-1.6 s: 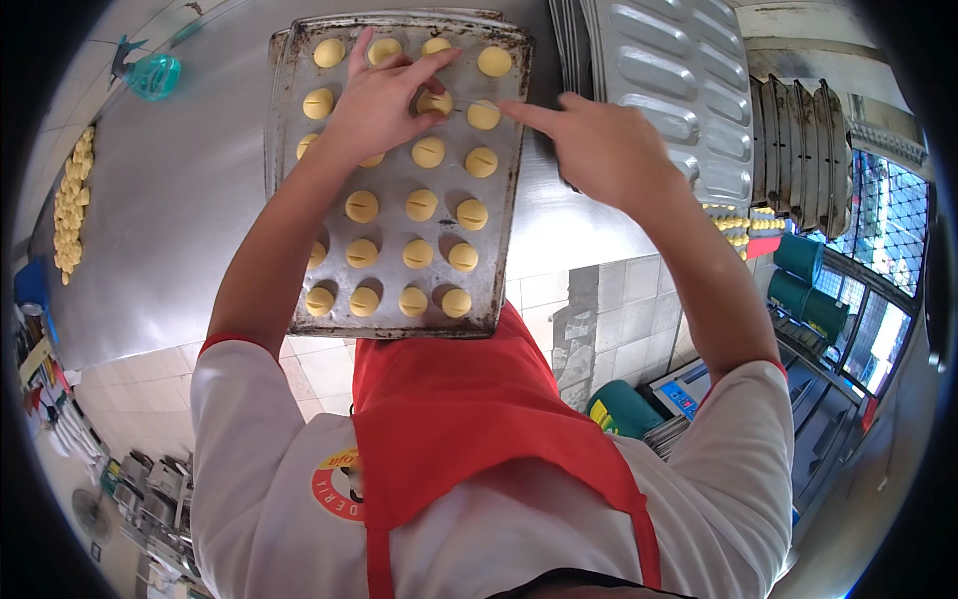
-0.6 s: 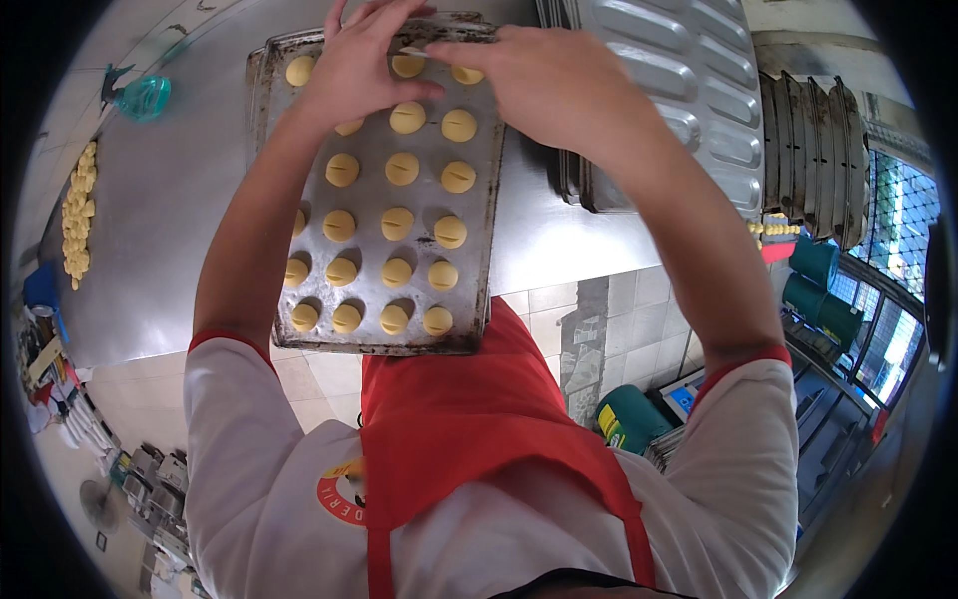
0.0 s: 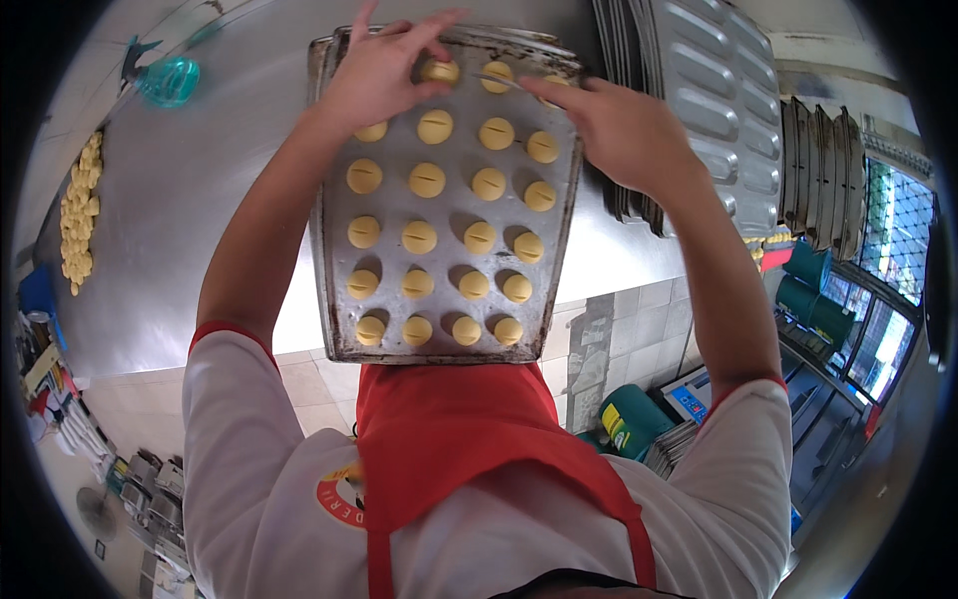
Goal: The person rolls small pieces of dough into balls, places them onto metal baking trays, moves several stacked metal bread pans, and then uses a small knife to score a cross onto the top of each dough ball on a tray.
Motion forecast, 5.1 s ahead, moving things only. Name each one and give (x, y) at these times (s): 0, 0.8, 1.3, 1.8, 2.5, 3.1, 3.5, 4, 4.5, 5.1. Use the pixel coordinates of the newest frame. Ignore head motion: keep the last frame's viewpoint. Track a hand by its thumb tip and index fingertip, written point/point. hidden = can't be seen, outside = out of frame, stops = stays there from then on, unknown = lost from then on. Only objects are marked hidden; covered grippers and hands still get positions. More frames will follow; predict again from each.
small knife with blue handle: (539, 93) (544, 257) (387, 139) (365, 207) (365, 286) (372, 364) (410, 377) (412, 327) (414, 307) (430, 205)
left hand: (437, 95)/(464, 13) (310, 126)/(298, 67) (381, 72)/(463, 54) (361, 127)/(444, 112) (350, 215)/(428, 208) (362, 298)/(426, 309) (390, 328)/(462, 337) (405, 273)/(485, 277) (392, 224)/(485, 223) (426, 160)/(527, 148)
right hand: (577, 120)/(526, 78) (539, 226)/(539, 201) (380, 148)/(404, 88) (357, 247)/(381, 182) (360, 324)/(376, 266) (364, 399)/(377, 352) (396, 407)/(415, 371) (405, 361)/(423, 312) (396, 348)/(424, 289) (410, 258)/(438, 190)

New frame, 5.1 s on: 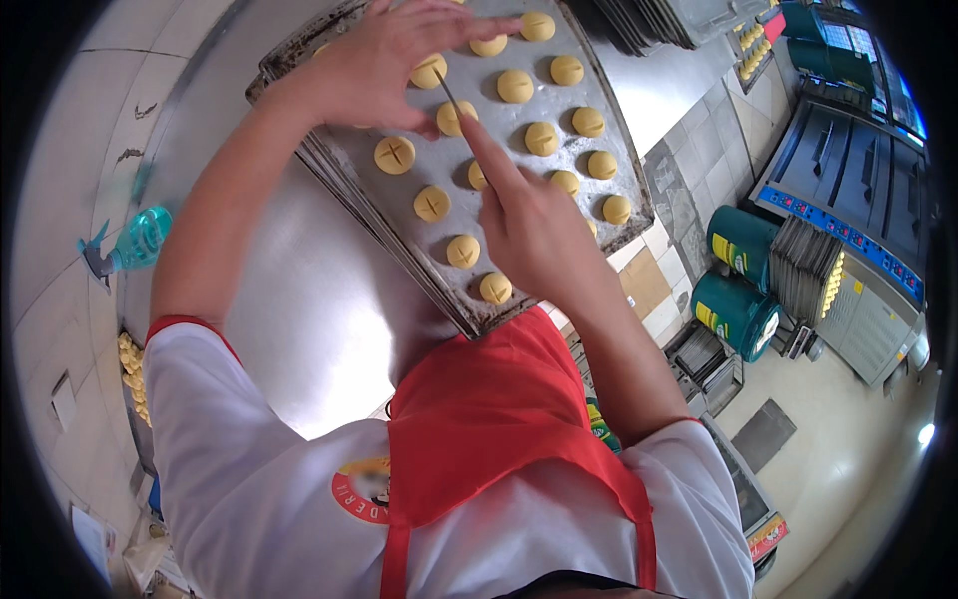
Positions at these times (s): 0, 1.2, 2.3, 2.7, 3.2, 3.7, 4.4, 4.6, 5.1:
small knife with blue handle: (473, 139) (513, 103) (578, 237) (589, 263) (620, 239) (616, 233) (580, 110) (592, 149) (544, 27)
left hand: (434, 107)/(522, 32) (456, 30)/outside (534, 166)/(614, 137) (556, 217)/(630, 195) (586, 213)/(663, 181) (563, 165)/(645, 127) (538, 84)/(616, 43) (527, 67)/(616, 25) outside
right hand: (489, 199)/(470, 121) (519, 139)/(507, 64) (582, 278)/(580, 214) (596, 304)/(593, 250) (621, 279)/(624, 229) (619, 268)/(617, 213) (591, 163)/(583, 103) (597, 191)/(589, 123) (556, 76)/(546, 13)

